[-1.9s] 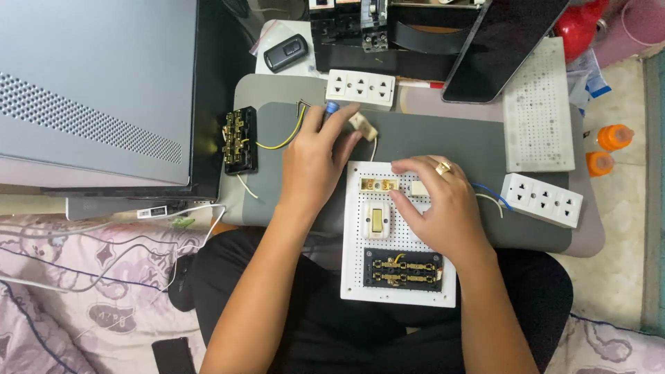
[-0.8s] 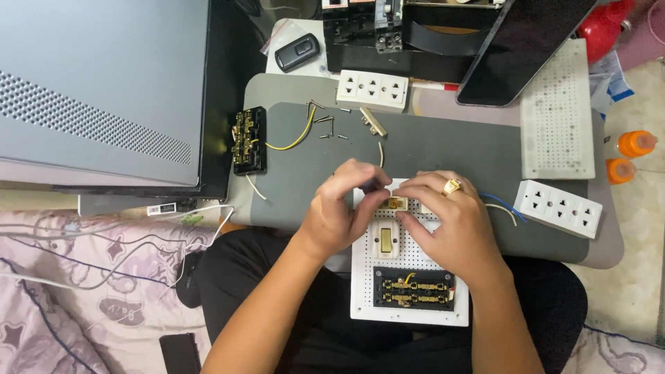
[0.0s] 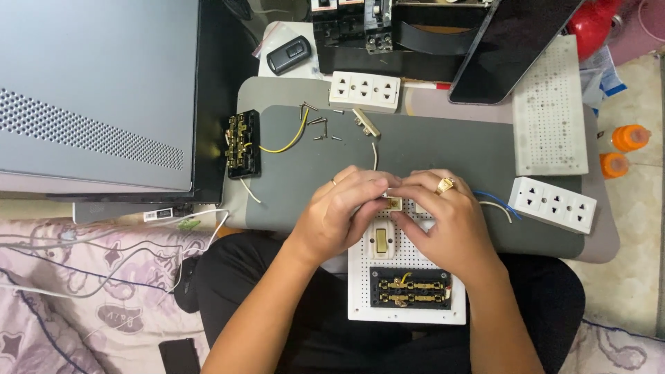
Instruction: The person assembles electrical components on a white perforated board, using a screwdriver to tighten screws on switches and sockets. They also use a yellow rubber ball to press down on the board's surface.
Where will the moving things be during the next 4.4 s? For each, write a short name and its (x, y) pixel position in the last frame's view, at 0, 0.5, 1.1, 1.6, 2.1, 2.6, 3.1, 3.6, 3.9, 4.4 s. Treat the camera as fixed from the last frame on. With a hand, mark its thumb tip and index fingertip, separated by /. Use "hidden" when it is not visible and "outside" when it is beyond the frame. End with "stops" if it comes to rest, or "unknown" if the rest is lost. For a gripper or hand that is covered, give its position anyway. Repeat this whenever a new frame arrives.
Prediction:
left hand: (389, 197)/(389, 181) (394, 200)/(414, 188) (390, 200)/(399, 183) (395, 203)/(400, 181) (391, 198)/(404, 183) (394, 203)/(400, 189) (398, 199)/(410, 182) (395, 201)/(407, 185) (395, 201)/(408, 188) (397, 202)/(416, 185)

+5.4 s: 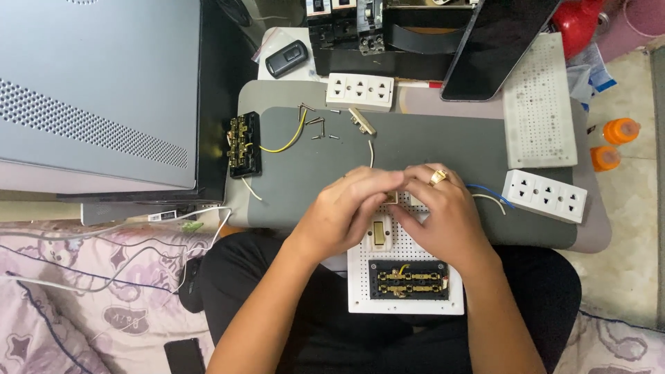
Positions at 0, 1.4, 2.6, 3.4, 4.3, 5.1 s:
blue-capped screwdriver: hidden hidden (335, 179) (278, 128) (361, 203) (231, 86)
cream fuse holder with wires: (389, 197) (383, 197) (378, 198) (377, 201) (385, 202) (245, 69)
left hand: (387, 192)/(405, 180) (380, 190)/(390, 171) (357, 184)/(320, 158) (285, 129)/(273, 116) (368, 208)/(368, 197) (249, 84)/(233, 96)

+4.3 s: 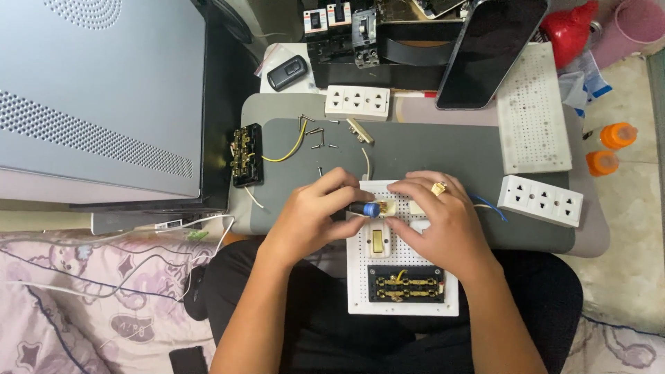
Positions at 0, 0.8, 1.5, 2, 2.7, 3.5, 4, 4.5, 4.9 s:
blue-capped screwdriver: (359, 209) (234, 99) (248, 111) (408, 198) (361, 139) (384, 181) (396, 186) hidden hidden
white perforated board with switches: (402, 248) (405, 247) (405, 247) (385, 249) (386, 252) stops
cream fuse cover: (417, 208) (417, 208) (417, 208) (397, 180) (370, 142) (377, 127) stops
cream fuse holder with wires: (382, 208) (248, 82) (261, 108) stops
left hand: (366, 214)/(365, 203) (251, 96)/(236, 108) (259, 117)/(243, 121) (406, 218)/(404, 192) (360, 152)/(357, 138) (400, 196)/(391, 146) (405, 196)/(407, 162) (418, 200)/(438, 176) (419, 213)/(431, 192)
right hand: (395, 217)/(391, 190) (400, 207)/(395, 192) (414, 206)/(398, 184) (425, 221)/(414, 161) (409, 220)/(397, 177) (401, 219)/(391, 203) (408, 220)/(395, 197) stops

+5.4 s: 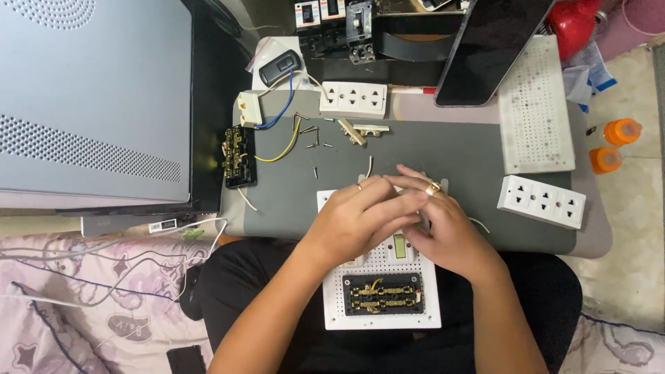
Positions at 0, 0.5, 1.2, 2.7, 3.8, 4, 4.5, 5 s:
blue-capped screwdriver: hidden hidden hidden hidden hidden hidden (335, 173) (374, 189)
left hand: (409, 215)/(421, 196) (411, 217)/(420, 191) (409, 213)/(417, 186) (407, 213)/(422, 179) (400, 210)/(412, 181) (406, 212)/(412, 176) (357, 185)/(306, 127) (376, 200)/(377, 188)

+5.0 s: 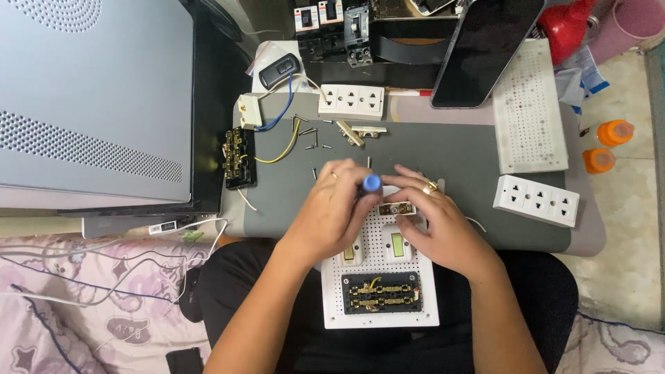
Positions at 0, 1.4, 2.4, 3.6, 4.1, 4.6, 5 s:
blue-capped screwdriver: (372, 187) (371, 192) hidden (261, 136) (259, 135) (323, 158) (343, 191)
left hand: (374, 198)/(374, 186) (394, 202)/(389, 191) (391, 204)/(395, 177) (267, 136)/(255, 122) (265, 135)/(253, 122) (319, 178)/(321, 164) (358, 204)/(340, 194)

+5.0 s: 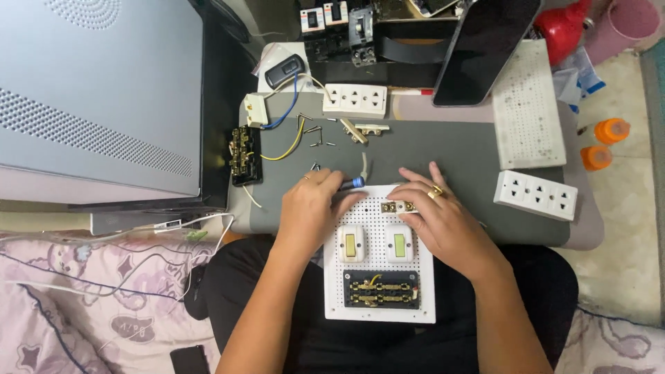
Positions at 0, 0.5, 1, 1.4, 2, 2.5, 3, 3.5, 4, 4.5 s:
blue-capped screwdriver: (347, 185) (347, 180) (349, 182) (350, 181) (351, 179) (371, 167) (320, 221) (330, 224) (342, 228) hidden
white perforated board with switches: (379, 252) (379, 252) (378, 253) (383, 252) (376, 253) (392, 247) (388, 242) stops
cream fuse holder with wires: (399, 207) (631, 159) (239, 53) (255, 80) (270, 104) stops
left hand: (362, 198)/(345, 189) (365, 193)/(341, 189) (363, 192)/(344, 182) (337, 195)/(334, 193) (365, 190)/(340, 187) (382, 181)/(359, 176) (337, 228)/(310, 193) (355, 236)/(355, 224) (351, 230)/(341, 216) (361, 234)/(351, 223)
right hand: (398, 215)/(389, 200) (637, 203)/(569, 182) (247, 69)/(229, 46) (271, 65)/(261, 74) (317, 133)/(304, 122) (387, 251)/(383, 212) (360, 256)/(360, 208) (356, 251)/(359, 214) stops

